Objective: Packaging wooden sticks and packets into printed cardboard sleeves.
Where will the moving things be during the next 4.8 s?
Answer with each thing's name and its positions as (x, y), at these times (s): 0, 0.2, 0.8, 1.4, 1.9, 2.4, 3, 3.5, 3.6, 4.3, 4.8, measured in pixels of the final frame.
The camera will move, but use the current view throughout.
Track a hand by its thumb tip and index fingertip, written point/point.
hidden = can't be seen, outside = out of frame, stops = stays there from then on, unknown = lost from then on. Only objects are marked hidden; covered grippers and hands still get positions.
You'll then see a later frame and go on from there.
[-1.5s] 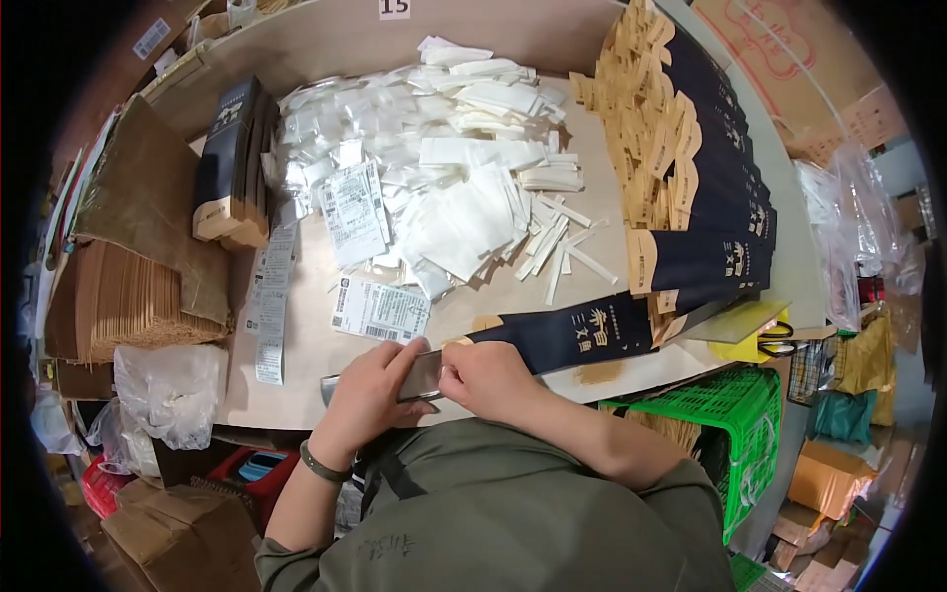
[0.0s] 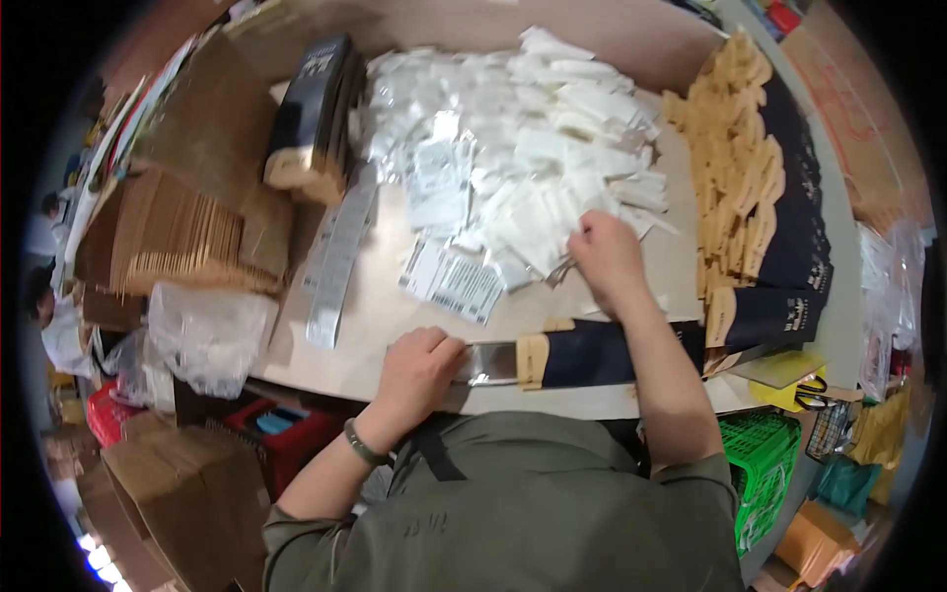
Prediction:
shiny metal loading tray: (473, 363) (443, 363) (443, 363) (443, 363) (443, 363) (443, 363) (443, 363) (443, 363) (443, 363) (591, 399) (470, 365)
navy and tan printed sleeve: (599, 355) (599, 355) (630, 354) (628, 355) (617, 363) (621, 363) (615, 354) (606, 368) (610, 367) (639, 354) (630, 351)
long white packet: hidden hidden (458, 365) (466, 358) (466, 358) (466, 358) (466, 358) (487, 356) hidden hidden hidden
brown wooden sticks: hidden hidden hidden hidden hidden hidden (449, 373) (488, 350) hidden hidden hidden
left hand: (458, 363)/(456, 352) (362, 314)/(349, 291) (199, 206)/(199, 195) (173, 222)/(170, 211) (226, 193)/(216, 192) (220, 188)/(216, 188) (378, 373)/(377, 368) (475, 367)/(478, 350) (508, 397)/(502, 354) (536, 426)/(552, 383) (465, 404)/(452, 345)
right hand: (577, 239)/(584, 237) (515, 317)/(521, 308) (521, 362)/(519, 341) (519, 391)/(497, 365) (525, 394)/(508, 357) (525, 388)/(510, 350) (534, 388)/(539, 364) (524, 389)/(520, 359) (525, 389)/(517, 359) (555, 379)/(564, 349) (544, 351)/(554, 350)

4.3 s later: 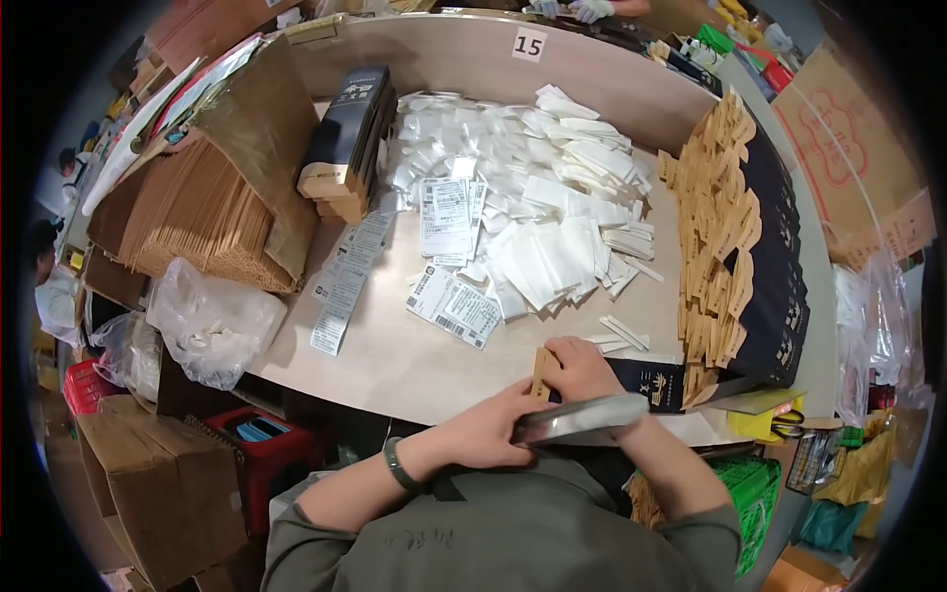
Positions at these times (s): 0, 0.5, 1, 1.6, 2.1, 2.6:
shiny metal loading tray: (580, 419) (467, 384) (440, 388) stops
navy and tan printed sleeve: (624, 380) (616, 378) (600, 376) (592, 374) stops
white printed shipping label: (445, 216) (445, 216) (445, 216) (445, 216) (409, 238) (436, 272)
left hand: (526, 446)/(542, 406) (457, 423)/(450, 365) (427, 275)/(399, 248) (428, 240)/(411, 232) (382, 253)/(375, 246) (406, 311)/(406, 298)
right hand: (544, 404)/(554, 377) (536, 378)/(544, 378) (513, 368)/(522, 359) (468, 344)/(482, 300) (470, 334)/(465, 310) (485, 301)/(484, 266)

